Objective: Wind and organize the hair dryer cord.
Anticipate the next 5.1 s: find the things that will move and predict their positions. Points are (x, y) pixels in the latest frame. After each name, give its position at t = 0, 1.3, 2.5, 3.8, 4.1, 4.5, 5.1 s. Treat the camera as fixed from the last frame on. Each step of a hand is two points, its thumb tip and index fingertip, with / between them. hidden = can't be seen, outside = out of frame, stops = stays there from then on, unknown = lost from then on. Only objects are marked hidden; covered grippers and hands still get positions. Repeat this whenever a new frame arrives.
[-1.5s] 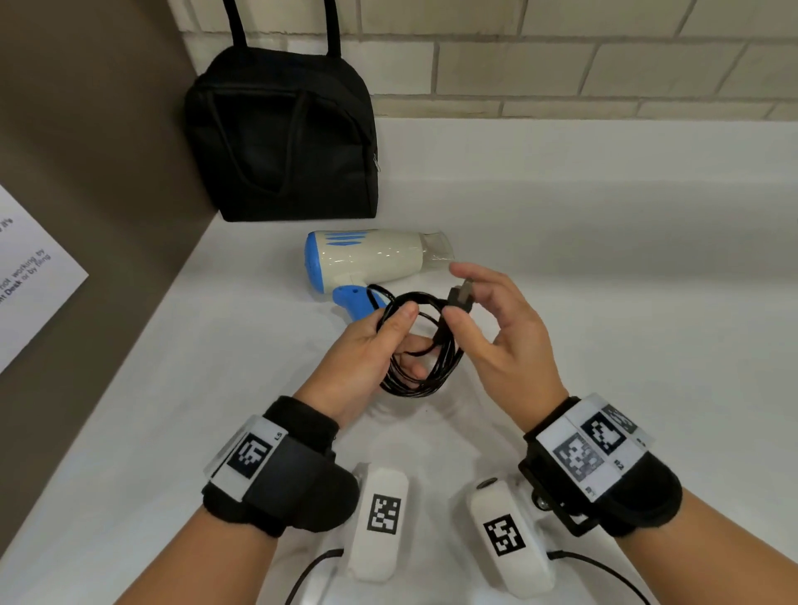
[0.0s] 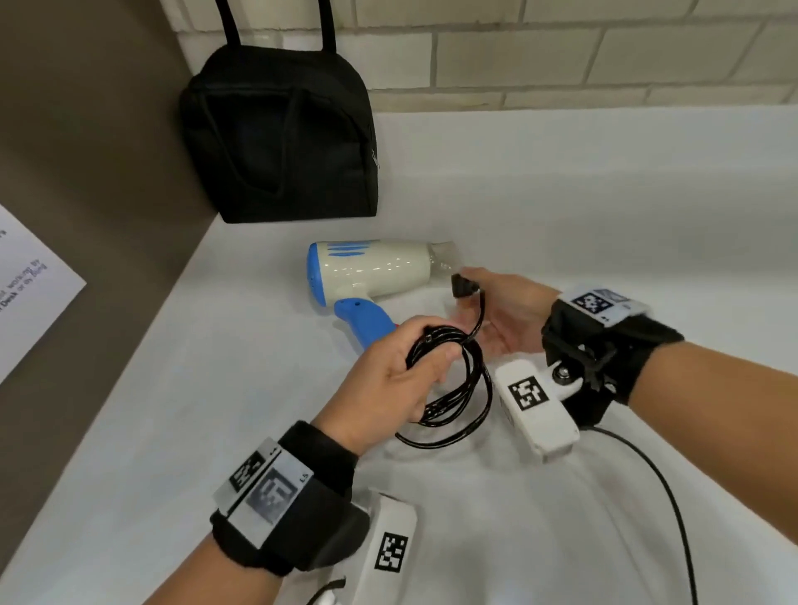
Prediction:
black power cord with plug: (446, 378) (404, 361) (414, 350) (427, 316) (411, 316) (422, 341) (419, 334)
left hand: (453, 343)/(469, 334) (407, 284)/(402, 316) (398, 286)/(376, 255) (386, 285)/(392, 274) (355, 254)/(377, 269) (398, 264)/(412, 300) (414, 303)/(413, 305)
right hand: (454, 268)/(454, 310) (388, 328)/(416, 350) (440, 300)/(433, 338) (444, 304)/(423, 307) (414, 328)/(407, 321) (427, 317)/(419, 297) (429, 265)/(433, 302)

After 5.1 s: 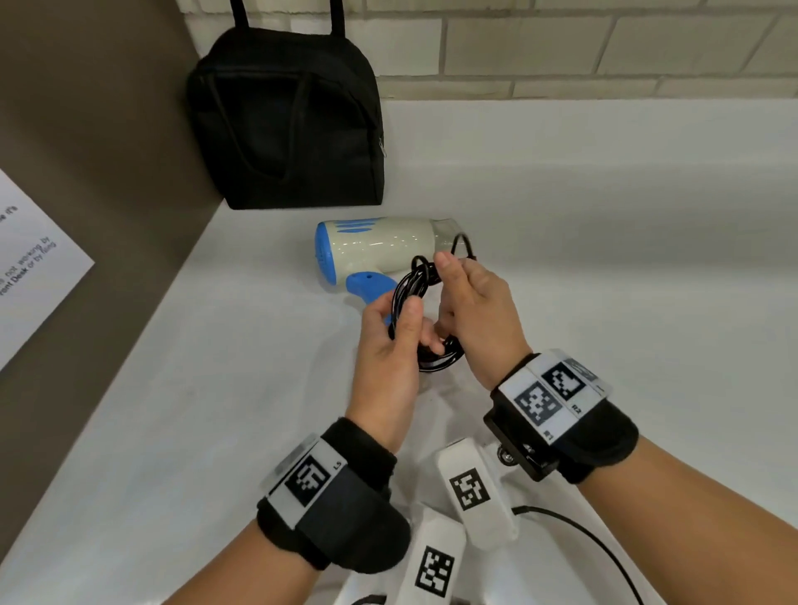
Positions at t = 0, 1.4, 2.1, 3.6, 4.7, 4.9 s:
black power cord with plug: (425, 318) (446, 334) (449, 339) (440, 341) (501, 360) (503, 363)
left hand: (421, 286)/(419, 291) (432, 293)/(439, 266) (434, 294)/(436, 279) (435, 302)/(451, 317) (506, 322)/(513, 278) (531, 335)/(508, 273)
right hand: (436, 250)/(440, 287) (468, 232)/(451, 240) (435, 291)/(438, 316) (441, 341)/(439, 316) (509, 223)/(468, 227) (488, 237)/(452, 240)

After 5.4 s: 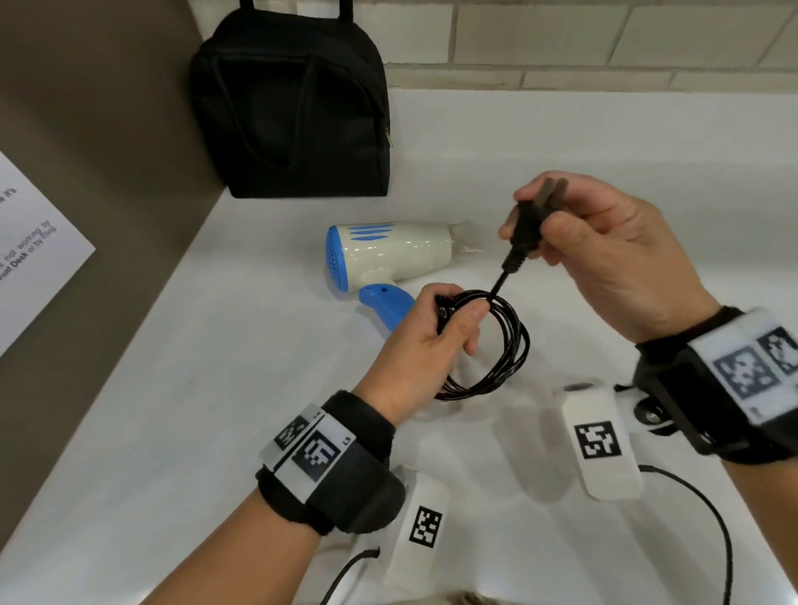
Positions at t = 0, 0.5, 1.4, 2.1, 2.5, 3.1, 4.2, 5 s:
black power cord with plug: (484, 344) (506, 367) (478, 345) (451, 332) (442, 347) (446, 344) (488, 355) (481, 360)
left hand: (482, 295)/(480, 298) (519, 307)/(504, 331) (488, 297)/(483, 313) (462, 287)/(444, 286) (461, 289)/(453, 281) (452, 288)/(457, 279) (475, 314)/(500, 296) (498, 312)/(484, 303)
right hand: (551, 204)/(512, 185) (572, 193)/(547, 164) (504, 288)/(439, 341) (452, 329)/(437, 326) (432, 359)/(449, 306) (447, 334)/(455, 312) (529, 226)/(535, 245) (470, 334)/(456, 340)

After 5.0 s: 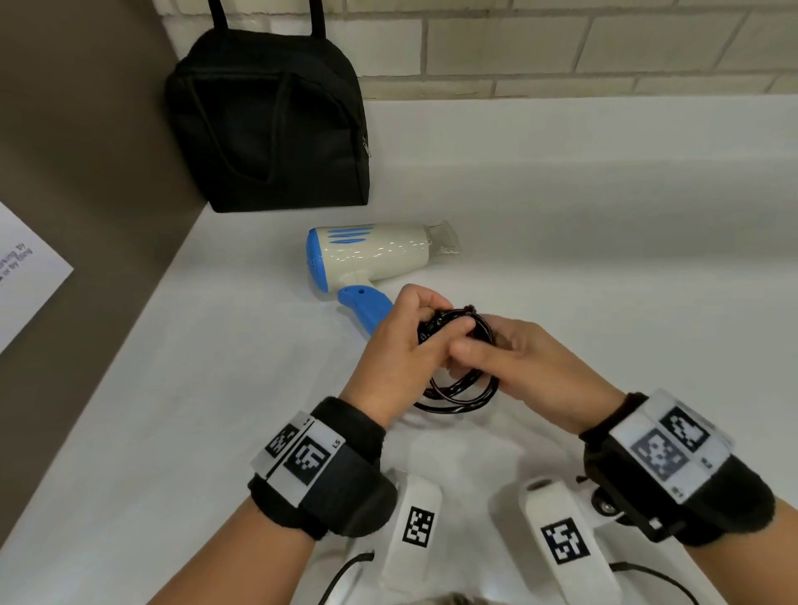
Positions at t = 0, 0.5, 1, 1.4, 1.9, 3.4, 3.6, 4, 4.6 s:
white and blue hair dryer: (369, 256) (369, 256) (369, 256) (369, 256) (369, 256) (400, 233) (422, 236) (430, 243) (430, 248)
black power cord with plug: (458, 361) (447, 364) (436, 371) (450, 368) (459, 347) (420, 325) (432, 330) (437, 334) (443, 335)
left hand: (472, 313)/(458, 305) (456, 309)/(474, 292) (445, 298)/(452, 312) (458, 278)/(458, 309) (450, 342)/(440, 301) (390, 279)/(422, 295) (414, 280)/(421, 275) (414, 297)/(421, 268) (416, 288)/(426, 278)
right hand: (445, 335)/(433, 343) (444, 383)/(443, 342) (428, 385)/(445, 321) (446, 334)/(439, 301) (513, 286)/(502, 300) (404, 306)/(400, 270) (424, 307)/(422, 272) (431, 313)/(428, 275) (440, 319)/(430, 282)

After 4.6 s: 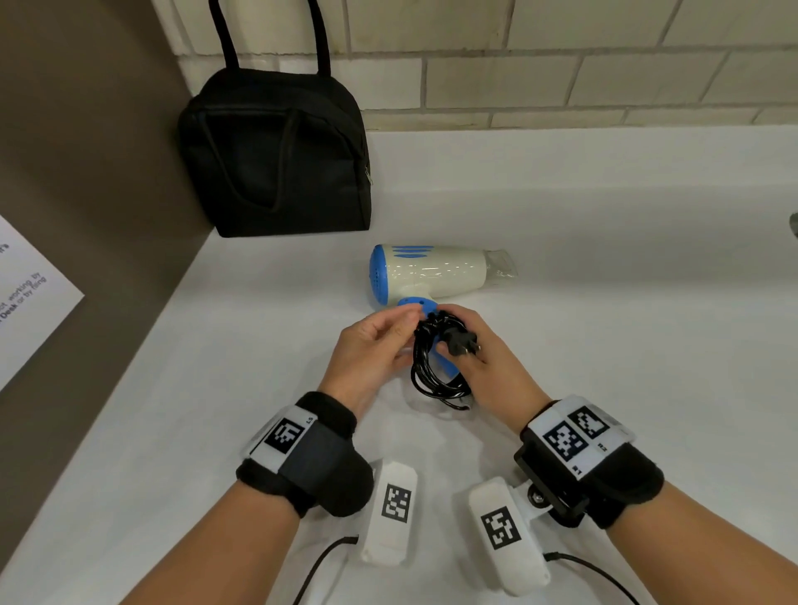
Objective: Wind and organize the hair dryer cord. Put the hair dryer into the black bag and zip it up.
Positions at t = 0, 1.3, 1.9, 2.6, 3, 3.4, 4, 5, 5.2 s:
white and blue hair dryer: (429, 274) (569, 298) (545, 314) stops
black power cord with plug: (443, 358) (529, 396) (524, 397) (515, 387) stops
black zippered bag: (278, 153) (278, 153) (278, 153) (278, 153) (272, 151) (283, 214) (324, 315) (331, 315) (334, 313)
left hand: (416, 314)/(426, 303) (421, 366)/(425, 336) (501, 406)/(521, 389) (290, 321)/(313, 312) (239, 366)/(260, 352) (222, 264)/(240, 222) (360, 321)/(401, 289) (430, 338)/(457, 311) (436, 337)/(466, 317)
right hand: (440, 344)/(430, 307) (518, 405)/(552, 348) (516, 412)/(511, 383) (396, 168)/(382, 138) (328, 147)/(329, 122) (361, 193)/(369, 189) (480, 342)/(457, 322) (479, 272)/(485, 286) (392, 236)/(403, 254)

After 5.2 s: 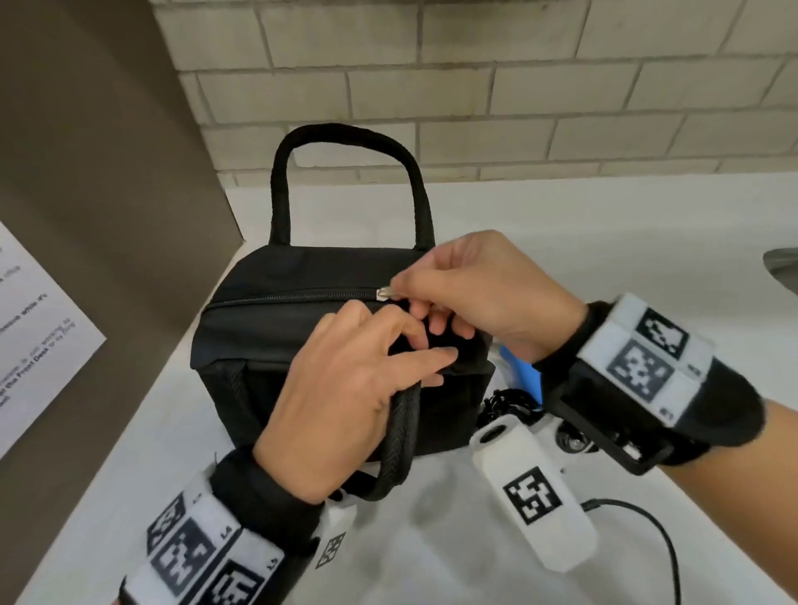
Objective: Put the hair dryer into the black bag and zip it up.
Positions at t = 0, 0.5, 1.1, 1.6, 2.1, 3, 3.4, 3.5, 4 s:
white and blue hair dryer: (524, 368) (524, 368) (524, 368) (524, 368) (542, 329) (559, 345) (567, 345) (568, 345) (538, 349)
black power cord with plug: (509, 407) (509, 407) (509, 407) (509, 407) (509, 407) (564, 443) (558, 419) (557, 422) (598, 450)
left hand: (431, 374)/(458, 355) (404, 277)/(367, 289) (258, 242)/(257, 289) (211, 365)/(222, 376) (538, 568)/(552, 570) (526, 399)/(568, 362) (555, 386)/(570, 349) (545, 384)/(564, 346) (581, 419)/(640, 372)
right hand: (390, 284)/(400, 300) (381, 269)/(394, 292) (418, 303)/(425, 316) (500, 274)/(489, 263) (540, 369)/(542, 392) (555, 415)/(540, 409) (602, 362)/(523, 400) (560, 393)/(521, 404) (558, 402)/(542, 401)

